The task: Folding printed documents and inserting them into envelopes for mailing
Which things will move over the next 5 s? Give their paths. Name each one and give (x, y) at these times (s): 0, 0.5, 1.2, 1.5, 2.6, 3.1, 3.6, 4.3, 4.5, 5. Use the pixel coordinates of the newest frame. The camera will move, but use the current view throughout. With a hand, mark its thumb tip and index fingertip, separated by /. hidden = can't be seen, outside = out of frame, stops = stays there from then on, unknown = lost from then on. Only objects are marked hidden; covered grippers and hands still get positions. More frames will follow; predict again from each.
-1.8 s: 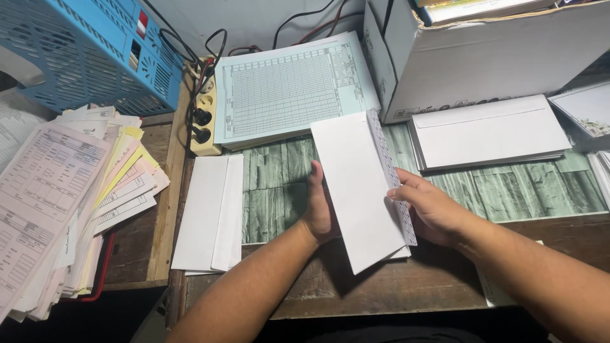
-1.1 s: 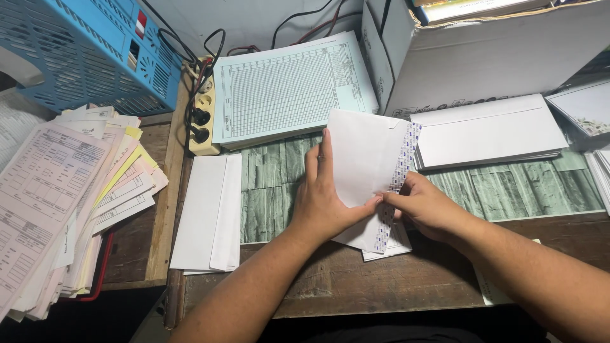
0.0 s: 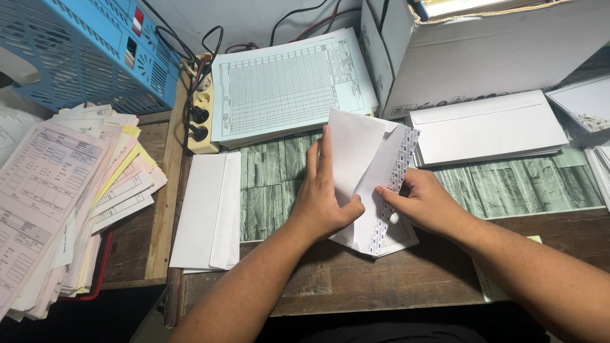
white envelope with patterned flap strip: (367, 181) (331, 168) (323, 168) (320, 167) (339, 174) (336, 174) (329, 167) (335, 166) stops
folded white printed form: (400, 236) (377, 192) (377, 174) (384, 164) (399, 157) (378, 159) (372, 148) (383, 170) (383, 169) (383, 176)
left hand: (359, 205)/(324, 128) (332, 180)/(298, 122) (340, 174)/(311, 128) (326, 178)/(320, 148) (348, 187)/(308, 128) (353, 192)/(303, 129) (347, 184)/(295, 126) (350, 186)/(301, 126) stops
right hand: (381, 191)/(381, 191) (372, 199)/(377, 159) (392, 181)/(399, 132) (396, 175)/(398, 140) (397, 169)/(400, 155) (401, 190)/(389, 179) (390, 188)/(383, 152) (390, 181)/(380, 156) (389, 183)/(383, 138) (389, 191)/(379, 147)

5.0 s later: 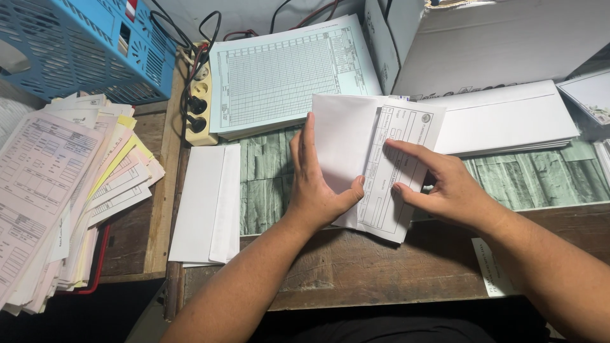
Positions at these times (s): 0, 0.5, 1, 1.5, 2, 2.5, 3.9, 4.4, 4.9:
white envelope with patterned flap strip: (343, 158) (353, 162) (370, 178) (371, 179) (367, 176) (357, 159) (205, 204) stops
left hand: (359, 181)/(308, 114) (368, 183)/(309, 114) (351, 168)/(338, 126) (365, 180)/(339, 128) (355, 173)/(321, 120) (385, 207)/(329, 123) (312, 152)/(311, 126) (306, 125)/(306, 112) (298, 124)/(300, 114)
right hand: (395, 185)/(386, 139) (396, 182)/(405, 114) (408, 171)/(418, 133) (395, 180)/(394, 153) (406, 157)/(409, 153) (405, 186)/(365, 168) (390, 209)/(358, 203) stops

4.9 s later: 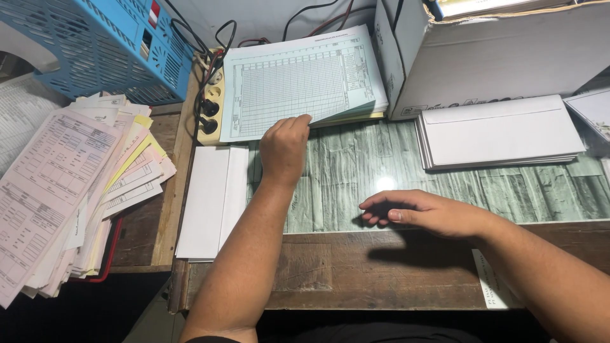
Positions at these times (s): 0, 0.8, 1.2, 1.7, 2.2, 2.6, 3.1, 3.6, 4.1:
light blue printed grid sheet: (297, 92) (311, 123) (395, 233) (353, 177) (360, 186) (364, 205) (349, 204) (335, 205) (334, 204)
left hand: (305, 130)/(308, 121) (363, 175)/(370, 173) (369, 265)/(422, 239) (352, 208)/(352, 161) (350, 209)/(347, 164) (365, 233)/(355, 178) (386, 242)/(380, 183) (378, 235)/(358, 179) (348, 218)/(344, 168)
right hand: (385, 213)/(360, 210) (423, 168)/(431, 118) (441, 254)/(422, 232) (416, 174)/(410, 156) (419, 175)/(442, 124) (416, 179)/(439, 121) (433, 162)/(428, 128) (385, 217)/(374, 193) (379, 223)/(379, 189)

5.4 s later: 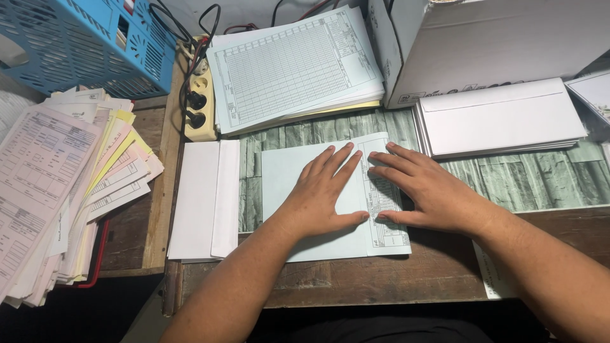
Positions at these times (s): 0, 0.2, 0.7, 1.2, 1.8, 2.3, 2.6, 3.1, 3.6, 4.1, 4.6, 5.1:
left hand: (363, 217)/(359, 154) (371, 225)/(360, 160) (371, 226)/(357, 160) (371, 227)/(356, 160) (371, 228)/(356, 159) (371, 227)/(355, 159) (370, 228)/(355, 159) (370, 233)/(355, 160) (372, 254)/(355, 160) (371, 256)/(354, 160) (366, 255)/(352, 156) (365, 255)/(353, 156)
right hand: (375, 219)/(369, 171) (374, 221)/(370, 172) (373, 222)/(369, 173) (373, 223)/(368, 173) (373, 224)/(368, 173) (372, 223)/(366, 172) (372, 223)/(366, 172) (371, 223)/(367, 173) (371, 222)/(367, 170) (372, 218)/(373, 163) (402, 300)/(395, 230) (364, 190)/(379, 143)

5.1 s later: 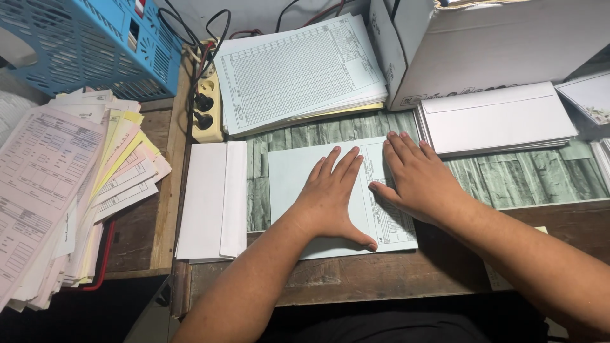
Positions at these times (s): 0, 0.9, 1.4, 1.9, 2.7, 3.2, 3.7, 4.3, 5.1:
light blue printed grid sheet: (341, 198) (345, 199) (347, 191) (380, 163) (365, 183) (367, 186) (350, 182) (347, 183) (345, 187)
left hand: (375, 250)/(361, 155) (383, 254)/(364, 160) (380, 248)/(361, 146) (286, 168)/(260, 99) (368, 218)/(369, 172) (371, 216)/(350, 185) (340, 187)/(344, 155) (352, 191)/(351, 149) (353, 201)/(350, 159)
right hand: (371, 188)/(385, 143) (396, 194)/(383, 154) (390, 183)/(409, 117) (424, 162)/(430, 153) (409, 186)/(403, 165) (391, 184)/(379, 170) (386, 191)/(380, 157) (381, 194)/(378, 159) (382, 199)/(377, 162)

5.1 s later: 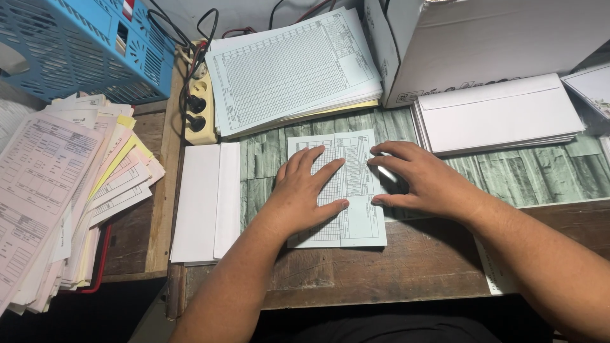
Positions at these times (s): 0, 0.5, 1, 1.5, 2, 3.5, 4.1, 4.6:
light blue printed grid sheet: (336, 190) (337, 190) (337, 190) (337, 190) (337, 189) (334, 191) (339, 189) (345, 177)
right hand: (374, 201)/(369, 162) (374, 202)/(371, 163) (375, 206)/(371, 164) (381, 187)/(379, 180) (377, 195)/(374, 159) (391, 270)/(375, 199) (369, 205)/(368, 152) (384, 186)/(388, 137)

